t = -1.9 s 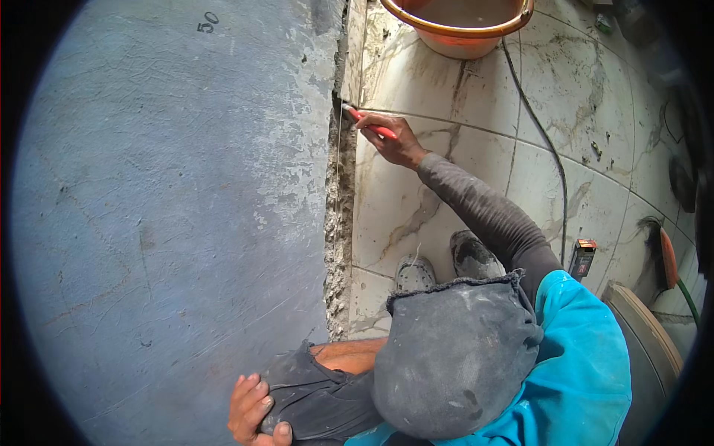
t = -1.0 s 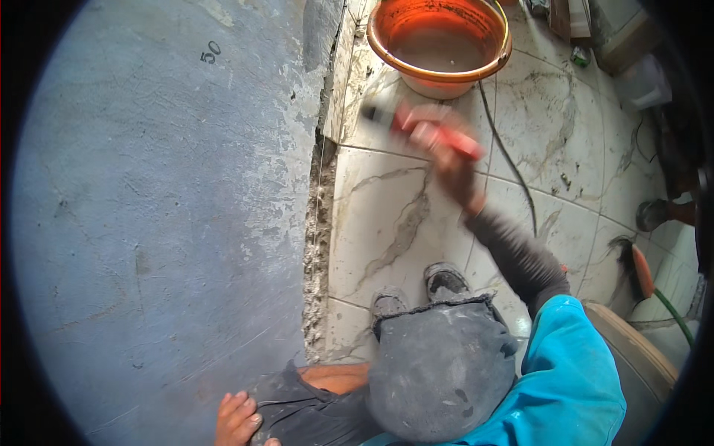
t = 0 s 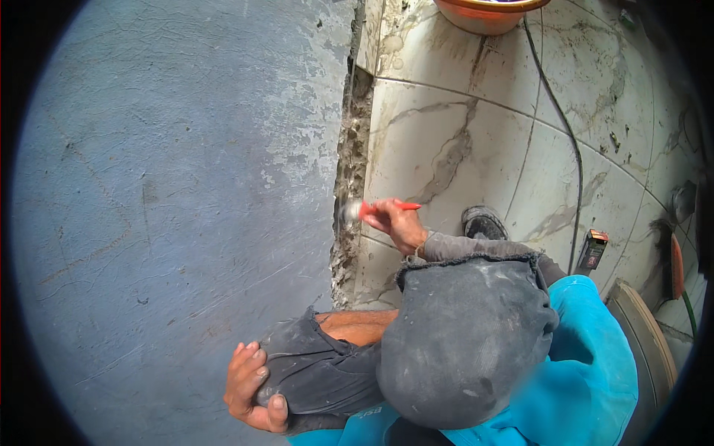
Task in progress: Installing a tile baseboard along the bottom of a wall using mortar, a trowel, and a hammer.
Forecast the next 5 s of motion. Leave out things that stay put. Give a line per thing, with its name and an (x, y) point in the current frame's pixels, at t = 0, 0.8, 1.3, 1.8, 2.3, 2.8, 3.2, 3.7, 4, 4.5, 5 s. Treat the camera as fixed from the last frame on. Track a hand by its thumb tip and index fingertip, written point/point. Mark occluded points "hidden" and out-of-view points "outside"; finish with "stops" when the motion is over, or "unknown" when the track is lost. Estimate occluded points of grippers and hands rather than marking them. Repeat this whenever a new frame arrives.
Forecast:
red-handled paintbrush: (370, 209) (389, 140) (391, 159) (384, 212) (384, 239) (378, 220) (376, 210) (479, 5) (498, 7) stops
left hand: (284, 399)/(262, 370) (287, 402)/(265, 375) (282, 390)/(266, 362) (278, 372)/(267, 340) (276, 351)/(269, 321) (289, 309)/(281, 278) (326, 240)/(317, 212) (350, 198)/(334, 156) (347, 268)/(334, 202) unknown
right hand: (380, 202)/(375, 205) (397, 133)/(387, 136) (395, 152)/(389, 154) (378, 206)/(370, 211) (367, 239)/(369, 246) (372, 223)/(365, 221) (370, 201)/(373, 213) outside outside/(538, 6) unknown

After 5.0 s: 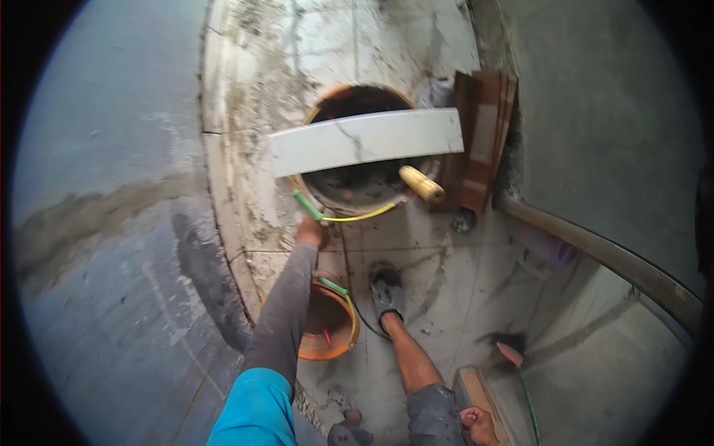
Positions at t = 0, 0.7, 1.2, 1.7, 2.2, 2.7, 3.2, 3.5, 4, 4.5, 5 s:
wooden-handled hammer: (305, 213) (318, 229) (283, 222) (352, 288) (437, 333) (461, 373) (445, 367) (450, 368) (468, 418) (446, 437) (397, 413)
flat steel chisel: hidden hidden hidden hidden hidden (492, 188) (492, 239) (490, 276) (471, 375) outside (298, 418)
left hand: (324, 227)/(321, 210) (316, 236)/(313, 225) (271, 227)/(273, 219) (303, 334)/(311, 324) (438, 310)/(436, 292) (502, 204)/(496, 193) (498, 191)/(493, 184) (499, 198)/(496, 183) (478, 431)/(493, 377) outside (311, 425)/(309, 419)
right hand: (467, 412)/(462, 412) (449, 424)/(445, 425) (442, 422)/(439, 429) (440, 370)/(443, 359) (417, 359)/(418, 350) (439, 372)/(440, 377) (422, 380)/(423, 386) (426, 382)/(426, 387) (454, 383)/(454, 386) (452, 414)/(455, 409) (405, 400)/(411, 397)

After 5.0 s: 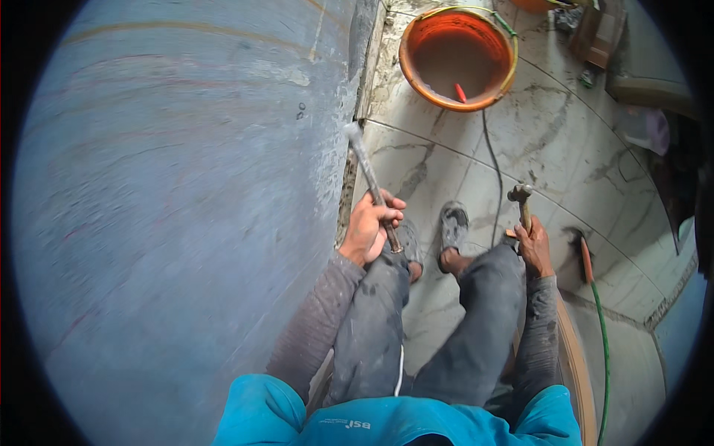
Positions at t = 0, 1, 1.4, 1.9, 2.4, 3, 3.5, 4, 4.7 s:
wooden-handled hammer: (525, 219) (441, 189) (428, 185) (455, 191) (440, 189) (445, 203) (432, 198) (440, 208) (429, 208)
flat steel chisel: (375, 190) (388, 149) (387, 142) (390, 141) (392, 151) (388, 160) (386, 156) (385, 176) (383, 180)
left hand: (391, 208)/(390, 198) (383, 140)/(388, 142) (385, 135)/(388, 137) (383, 133)/(387, 135) (386, 143)/(391, 147) (383, 152)/(388, 155) (379, 148)/(383, 152) (378, 168)/(383, 170) (376, 173)/(381, 175)
right hand: (518, 225)/(521, 228) (431, 195)/(433, 183) (430, 188)/(433, 188) (441, 187)/(443, 187) (429, 193)/(431, 192) (434, 203)/(435, 201) (423, 200)/(427, 198) (432, 208)/(434, 206) (424, 214)/(426, 212)

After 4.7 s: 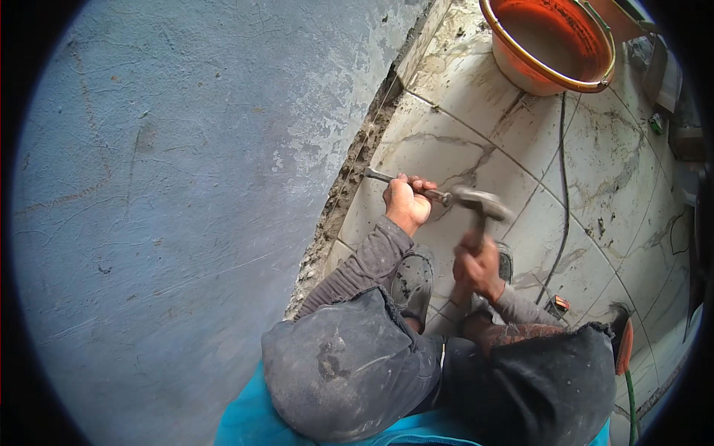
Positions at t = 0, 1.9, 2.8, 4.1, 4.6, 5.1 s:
wooden-handled hammer: (474, 240) (482, 257) (464, 261) (549, 201) (603, 220) (606, 239)
flat steel chisel: (407, 186) (387, 214) (387, 220) (370, 251) (440, 197) (514, 200)
left hand: (399, 175)/(408, 178) (382, 203)/(389, 206) (381, 207)/(387, 213) (375, 252)/(377, 254) (438, 207)/(433, 199) (514, 211)/(510, 199)
right hand: (464, 248)/(467, 245) (463, 268)/(465, 266) (449, 271)/(451, 267) (548, 220)/(560, 199) (597, 230)/(611, 220) (590, 224)/(600, 216)

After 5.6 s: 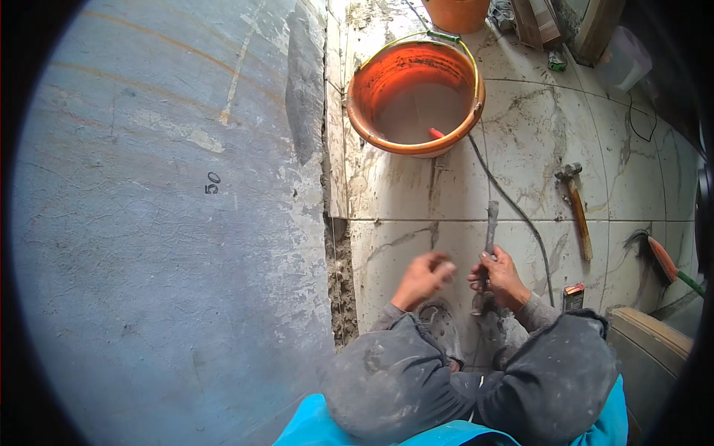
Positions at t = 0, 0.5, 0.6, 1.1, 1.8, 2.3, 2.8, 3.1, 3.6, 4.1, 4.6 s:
flat steel chisel: (485, 258) (483, 264) (487, 267) (463, 266) (410, 253) (389, 188) (330, 187) (333, 194) (329, 210) (329, 220) (324, 222)
left hand: (451, 265)/(448, 259) (351, 220)/(345, 220) (347, 216)/(343, 220) (342, 218)/(341, 222) (337, 221)/(340, 227) (336, 217)/(336, 220) (335, 217)/(333, 215) (335, 218)/(333, 214) (337, 224)/(334, 219) stops
right hand: (482, 251)/(482, 257) (483, 272)/(482, 276) (487, 273)/(486, 279) (467, 277)/(467, 264) (428, 267)/(414, 243) (369, 216)/(367, 200) (318, 210)/(326, 200) (322, 213)/(320, 196) (323, 220)/(321, 209) (337, 215)/(322, 209) (326, 221)/(320, 209)

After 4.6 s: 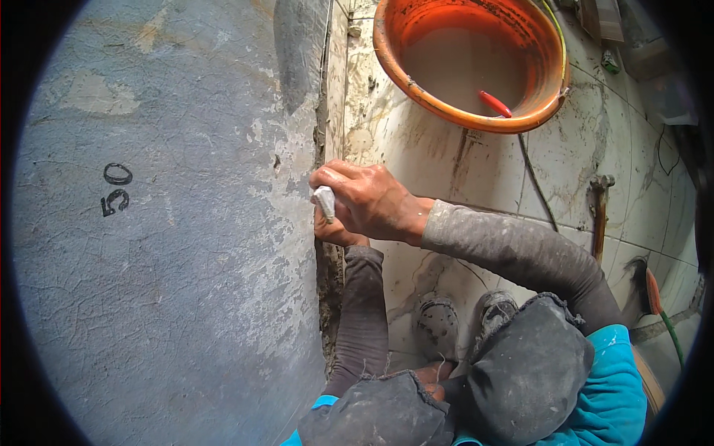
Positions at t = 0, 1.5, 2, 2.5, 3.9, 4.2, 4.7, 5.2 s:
flat steel chisel: (324, 202) (464, 225) (492, 233) (503, 242) (561, 129) (559, 133) (565, 135) (603, 93)
left hand: (334, 191)/(334, 184) (319, 179)/(315, 180) (351, 213)/(357, 216) (380, 224)/(384, 227) (349, 334)/(360, 330) (336, 389)/(342, 370) (345, 378)/(360, 363) (387, 324)/(384, 312)
right hand: (326, 200)/(318, 184) (464, 243)/(475, 236) (487, 237)/(496, 237) (499, 256)/(511, 253) (561, 124)/(570, 122) (562, 125)/(572, 123) (564, 127)/(575, 126) (579, 21)/(573, 13)

